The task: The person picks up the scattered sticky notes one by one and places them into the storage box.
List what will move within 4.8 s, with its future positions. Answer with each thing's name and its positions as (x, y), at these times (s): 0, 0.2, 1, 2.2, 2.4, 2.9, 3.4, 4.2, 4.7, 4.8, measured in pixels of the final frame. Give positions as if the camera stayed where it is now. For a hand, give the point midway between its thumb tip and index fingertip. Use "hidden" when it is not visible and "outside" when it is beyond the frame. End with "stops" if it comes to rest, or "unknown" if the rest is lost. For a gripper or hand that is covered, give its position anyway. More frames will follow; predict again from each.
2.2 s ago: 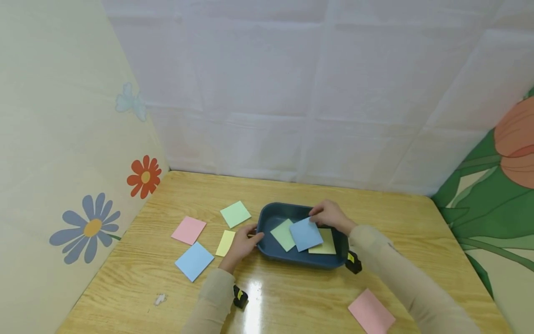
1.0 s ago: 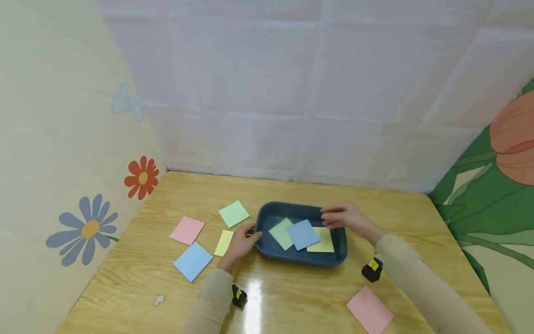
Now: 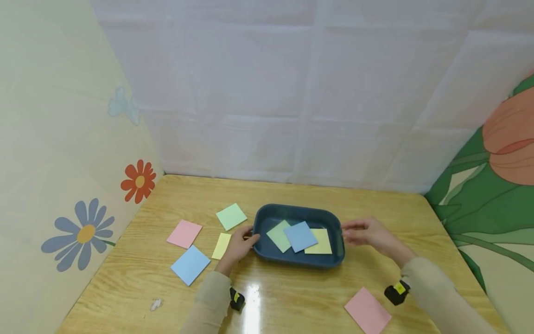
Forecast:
pink sticky note pad: (368, 312) (368, 312) (368, 312) (368, 312) (368, 312) (368, 312) (368, 312) (362, 301) (358, 280) (358, 280)
right hand: (347, 231) (350, 237) (354, 262) (363, 287) (363, 289) (365, 294) (366, 295) (368, 287) (371, 271) (369, 271)

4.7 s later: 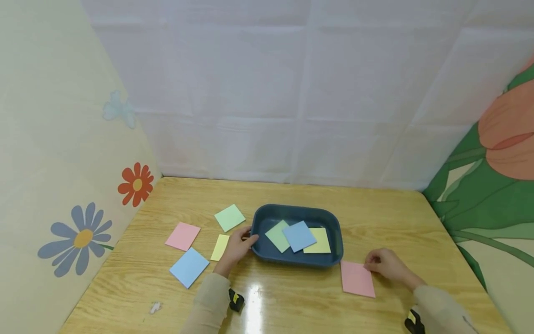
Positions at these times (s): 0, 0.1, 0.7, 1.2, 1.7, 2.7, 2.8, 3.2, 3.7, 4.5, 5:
pink sticky note pad: (357, 278) (357, 278) (358, 279) (357, 278) (358, 278) (360, 276) (360, 276) (364, 276) (369, 274) (373, 268) (364, 258)
right hand: (370, 269) (369, 269) (366, 276) (366, 277) (368, 278) (371, 270) (372, 270) (376, 269) (382, 268) (384, 260) (376, 252)

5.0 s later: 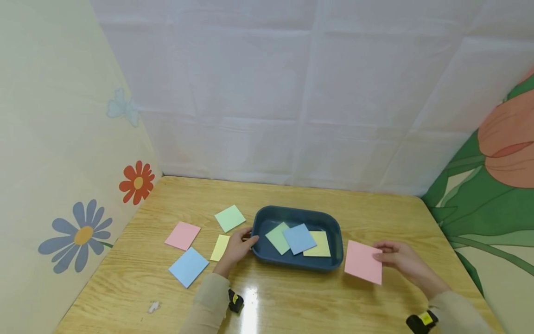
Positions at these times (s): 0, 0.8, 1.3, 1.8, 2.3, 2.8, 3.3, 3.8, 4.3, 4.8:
pink sticky note pad: (364, 262) (348, 251) (341, 244) (334, 241) (326, 237) (319, 229) (314, 224) (308, 225) (300, 226) (294, 233)
right hand: (375, 255) (360, 242) (352, 235) (345, 232) (338, 227) (331, 221) (324, 217) (318, 216) (311, 216) (302, 223)

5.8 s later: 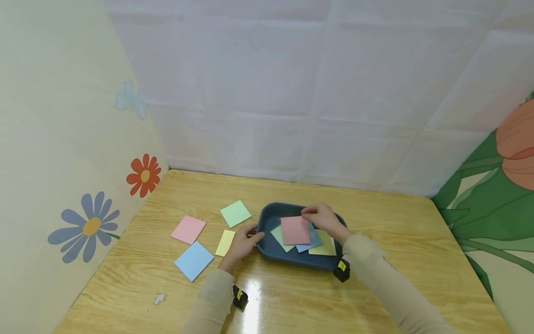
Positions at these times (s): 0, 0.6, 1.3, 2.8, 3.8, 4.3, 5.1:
left hand: (264, 231) (265, 231) (264, 231) (264, 231) (246, 230) (242, 232) (228, 224)
right hand: (305, 216) (308, 213) (316, 216) (346, 230) (349, 237) (344, 238) (346, 242)

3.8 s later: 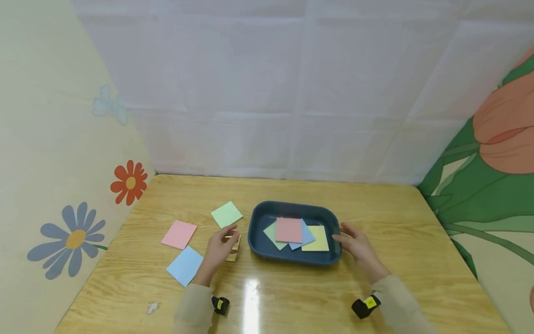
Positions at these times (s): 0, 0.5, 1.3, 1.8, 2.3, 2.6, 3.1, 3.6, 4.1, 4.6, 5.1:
left hand: (239, 231) (235, 232) (220, 226) (217, 221) (211, 212) (210, 209) (210, 206) (211, 210) (216, 216) stops

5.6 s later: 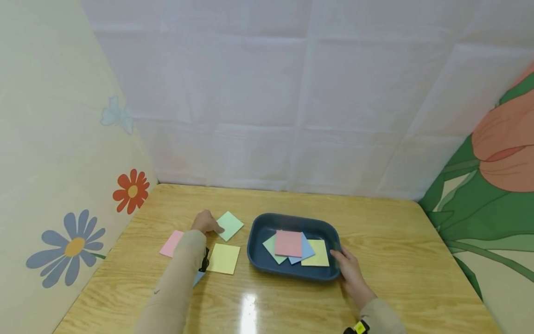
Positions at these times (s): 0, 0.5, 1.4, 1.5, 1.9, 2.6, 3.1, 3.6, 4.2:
green sticky note pad: (229, 225) (229, 226) (228, 221) (228, 220) (226, 216) (227, 211) (230, 208) (237, 206) (249, 207)
left hand: (219, 231) (220, 231) (222, 221) (221, 220) (219, 217) (219, 211) (221, 207) (228, 205) (241, 206)

